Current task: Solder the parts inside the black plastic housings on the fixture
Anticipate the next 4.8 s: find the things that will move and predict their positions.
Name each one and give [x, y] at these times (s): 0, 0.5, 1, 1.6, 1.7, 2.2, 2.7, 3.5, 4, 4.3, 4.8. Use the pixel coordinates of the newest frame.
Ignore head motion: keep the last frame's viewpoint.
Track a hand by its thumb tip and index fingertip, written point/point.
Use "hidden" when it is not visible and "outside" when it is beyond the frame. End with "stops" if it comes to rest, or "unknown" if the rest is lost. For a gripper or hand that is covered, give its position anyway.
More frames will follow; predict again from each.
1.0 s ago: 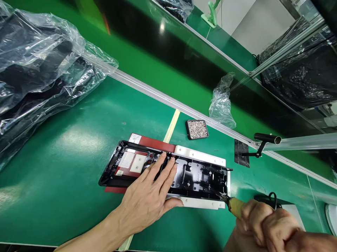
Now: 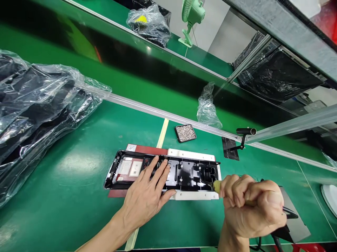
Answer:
soldering iron with yellow handle: [218, 186] [218, 184] [214, 185] [213, 185] [213, 185] [212, 185] [212, 185] [218, 186] [259, 167] [279, 157] [307, 144]
right hand: [262, 189]/[250, 202] [259, 185]/[250, 198] [250, 184]/[242, 198] [245, 183]/[239, 196] [246, 182]/[239, 197] [246, 181]/[239, 198] [246, 182]/[240, 197] [263, 194]/[251, 206] unknown

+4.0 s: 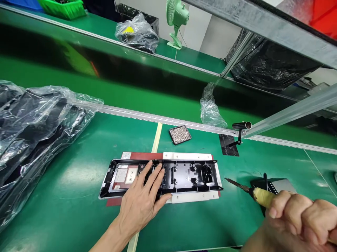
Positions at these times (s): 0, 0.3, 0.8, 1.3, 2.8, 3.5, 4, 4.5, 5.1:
soldering iron with yellow handle: [245, 162] [266, 150] [296, 133] [263, 129] stops
long black plastic housing: [163, 177] [163, 177] [163, 177] [163, 177] [159, 179] [151, 185] [144, 189] [148, 182] [159, 176]
left hand: [168, 191]/[165, 170] [167, 190]/[165, 170] [168, 191]/[168, 170] [165, 189]/[166, 170] [175, 212]/[168, 173] [184, 244]/[174, 184] outside/[179, 191] [181, 227]/[169, 182] [163, 193]/[165, 175]

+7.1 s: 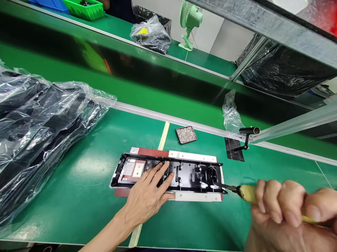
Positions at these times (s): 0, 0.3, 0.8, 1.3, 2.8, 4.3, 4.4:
soldering iron with yellow handle: hidden [224, 188] [215, 183] [212, 182] [209, 182] stops

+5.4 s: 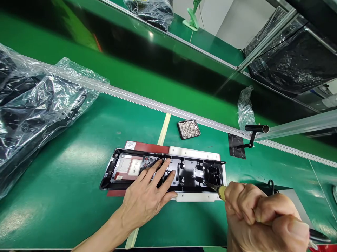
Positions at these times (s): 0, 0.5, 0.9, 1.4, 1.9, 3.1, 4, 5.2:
soldering iron with yellow handle: [223, 193] [222, 192] [223, 192] [223, 192] [223, 192] [223, 191] [229, 195] [270, 213]
right hand: [292, 219]/[265, 226] [290, 221]/[265, 227] [292, 222]/[266, 227] [289, 222]/[265, 227] [291, 223]/[265, 229] [294, 225]/[264, 231] [288, 219]/[265, 226] outside

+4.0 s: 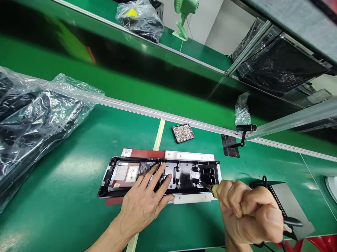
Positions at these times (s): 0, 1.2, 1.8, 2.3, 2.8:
soldering iron with yellow handle: [216, 190] [250, 202] outside [278, 131] [276, 137]
right hand: [266, 206]/[250, 216] [334, 238]/[298, 239] outside [284, 131]/[274, 130] [208, 174]/[206, 162]

